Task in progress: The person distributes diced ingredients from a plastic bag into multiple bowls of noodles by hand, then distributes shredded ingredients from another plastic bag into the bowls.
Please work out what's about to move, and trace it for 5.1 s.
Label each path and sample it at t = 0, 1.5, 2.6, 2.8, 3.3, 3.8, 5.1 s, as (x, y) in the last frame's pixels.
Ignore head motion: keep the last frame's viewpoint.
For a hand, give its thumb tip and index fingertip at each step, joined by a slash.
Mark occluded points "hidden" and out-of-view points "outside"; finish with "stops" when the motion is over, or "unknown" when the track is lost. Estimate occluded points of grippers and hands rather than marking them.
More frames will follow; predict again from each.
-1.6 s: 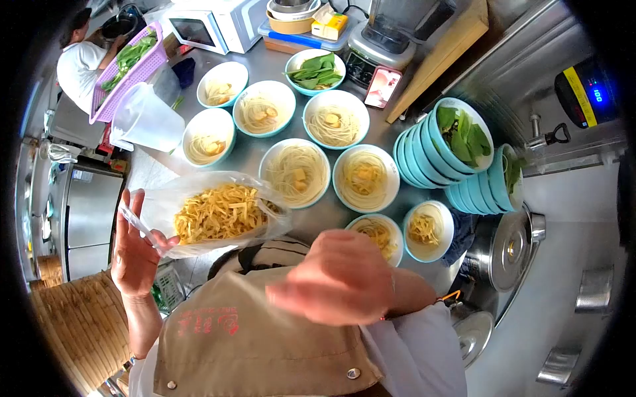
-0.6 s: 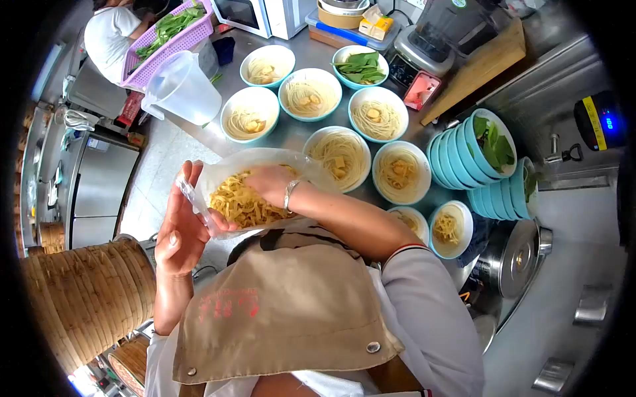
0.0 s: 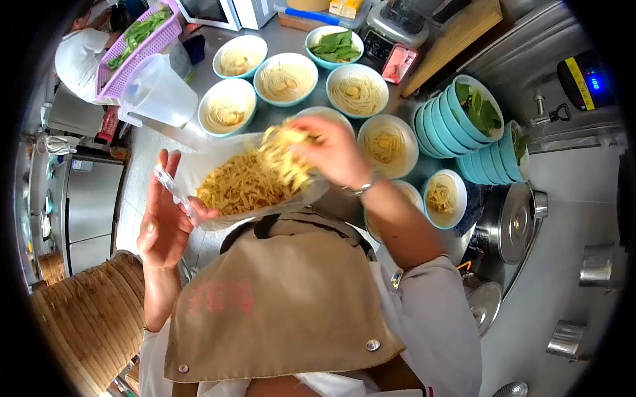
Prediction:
clear plastic bag of yellow shredded strips: (243, 183) (224, 193) (243, 181) (242, 174) (234, 168) (250, 160) (229, 156)
handful of yellow shredded strips: (286, 152) (323, 141) (323, 141) (323, 141) hidden hidden hidden
handful of yellow shredded strips: hidden hidden hidden (265, 161) (329, 136) (328, 130) (346, 86)
left hand: (154, 224)/(166, 154) (133, 266)/(136, 174) (157, 238)/(166, 152) (150, 226)/(158, 153) (144, 216)/(151, 158) (142, 201)/(150, 151) (142, 191)/(159, 139)
right hand: (293, 148)/(288, 127) (260, 188)/(242, 177) (244, 181)/(236, 178) (279, 169)/(262, 148) (338, 137)/(330, 124) (333, 136)/(329, 125) (352, 78)/(354, 75)

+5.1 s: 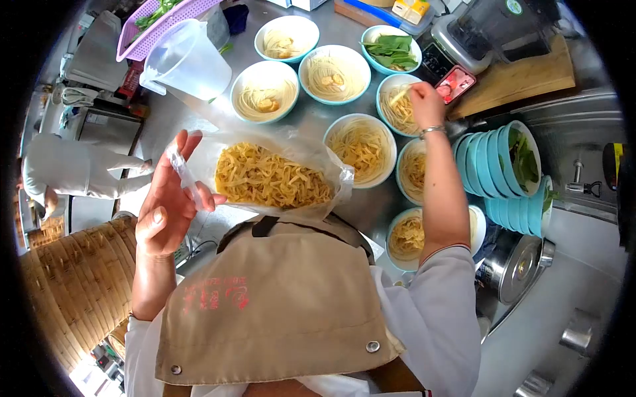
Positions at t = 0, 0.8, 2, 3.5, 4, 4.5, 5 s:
clear plastic bag of yellow shredded strips: (270, 176) (256, 175) (283, 166) (256, 163) (262, 146) (239, 147) (249, 177)
handful of yellow shredded strips: (400, 101) (408, 116) hidden hidden hidden hidden hidden
handful of yellow shredded strips: hidden hidden hidden hidden (328, 48) (333, 73) (333, 73)
left hand: (159, 213)/(183, 133) (144, 202)/(175, 122) (148, 191)/(166, 118) (164, 204)/(184, 123) (163, 192)/(183, 124) (165, 192)/(193, 120) (163, 219)/(190, 129)
right hand: (407, 92)/(410, 89) (267, 179)/(265, 172) (428, 99)/(434, 90) (258, 169)/(254, 167) (335, 42)/(325, 28) (257, 174)/(247, 156) (244, 172)/(241, 171)

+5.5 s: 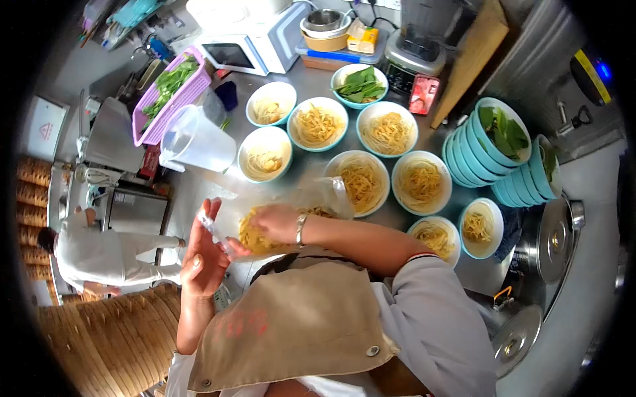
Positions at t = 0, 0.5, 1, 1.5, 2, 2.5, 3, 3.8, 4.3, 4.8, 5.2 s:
clear plastic bag of yellow shredded strips: (270, 223) (249, 223) (230, 226) (257, 228) (272, 224) (256, 212) (229, 204) (238, 195) (238, 194) (240, 206) (232, 230)
handful of yellow shredded strips: hidden hidden hidden hidden hidden (271, 192) (254, 146) (308, 102) (295, 96) hidden hidden
left hand: (199, 260)/(207, 200) (198, 261)/(208, 210) (195, 259)/(207, 209) (193, 256)/(209, 199) (198, 255)/(210, 199) (199, 250)/(211, 201) (195, 253)/(210, 204) (191, 240)/(207, 202) (194, 245)/(204, 204) (194, 243)/(213, 198) (184, 250)/(205, 199)
right hand: (262, 228)/(258, 226) (245, 148)/(237, 145) (243, 184)/(233, 170) (300, 216)/(297, 217) (296, 221)/(292, 218) (272, 195)/(267, 183) (258, 138)/(253, 136) (308, 98)/(305, 98) (286, 90)/(288, 89) (256, 174)/(245, 169) (307, 229)/(294, 219)

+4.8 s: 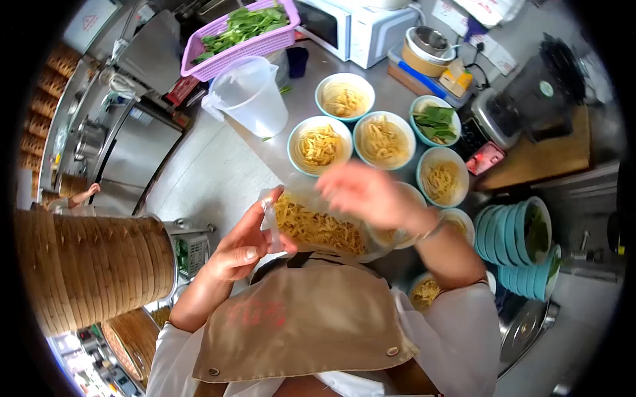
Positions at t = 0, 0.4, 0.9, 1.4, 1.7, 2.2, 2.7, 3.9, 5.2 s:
clear plastic bag of yellow shredded strips: (318, 225) (301, 249) (278, 257) (283, 242) (293, 226) (294, 208) (300, 185) (305, 352) (409, 358)
handful of yellow shredded strips: hidden hidden hidden hidden hidden (318, 207) (344, 92) (348, 102) (348, 102)
left hand: (256, 255)/(279, 194) (236, 255)/(272, 194) (225, 261)/(266, 209) (230, 247)/(268, 196) (231, 232)/(265, 184) (235, 214)/(268, 173) (241, 215)/(266, 172) (209, 364)/(272, 298) outside/(361, 343)
right hand: (339, 190)/(327, 177) (335, 239)/(326, 224) (304, 230)/(301, 219) (303, 221)/(302, 211) (305, 215)/(302, 209) (321, 208)/(312, 196) (344, 91)/(347, 80) (291, 286)/(290, 275) (384, 344)/(383, 333)

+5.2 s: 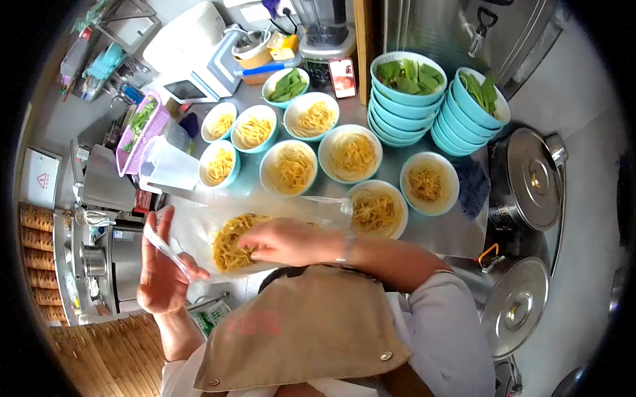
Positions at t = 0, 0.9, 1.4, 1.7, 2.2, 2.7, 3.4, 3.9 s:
clear plastic bag of yellow shredded strips: (243, 238) (198, 234) (203, 238) (228, 241) (266, 230) (235, 236) (203, 294) (183, 292)
left hand: (141, 292)/(154, 210) (138, 268)/(167, 208) (146, 268)/(174, 210) (149, 267)/(177, 205) (160, 258)/(183, 198) (142, 296)/(154, 224) (170, 304)/(171, 295) (214, 319)/(212, 290)
right hand: (265, 256)/(249, 241) (256, 241)/(250, 231) (247, 233)/(245, 230) (249, 236)/(248, 233) (402, 179)/(404, 165) (348, 218)/(341, 188) (238, 268)/(225, 252) (183, 328)/(166, 321)

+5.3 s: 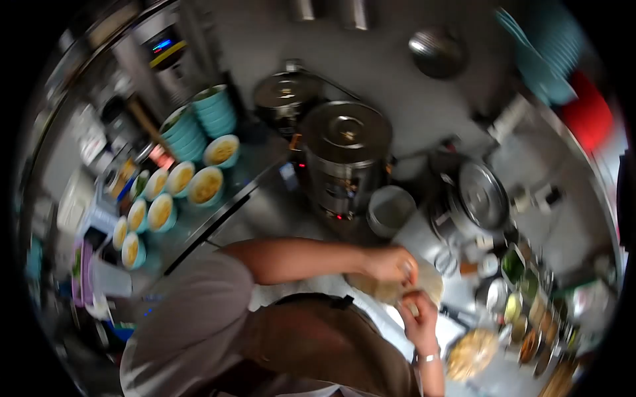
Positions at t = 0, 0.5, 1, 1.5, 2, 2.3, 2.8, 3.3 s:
clear plastic bag of yellow shredded strips: (396, 285) (400, 287) (410, 279) (402, 275) (406, 279) (400, 272) (400, 274) (388, 276)
left hand: (404, 280)/(413, 284) (443, 284)/(440, 281) (406, 285)/(405, 280) (430, 291)/(429, 288) (430, 283)/(431, 285) (432, 288)/(430, 286) (423, 286)/(424, 280) (351, 284)/(357, 278)
right hand: (400, 304)/(405, 304) (455, 274)/(443, 271) (453, 281)/(454, 286) (437, 278)/(439, 277) (427, 292)/(428, 287) (431, 281)/(431, 278) (428, 285)/(429, 284) (428, 311)/(428, 304)

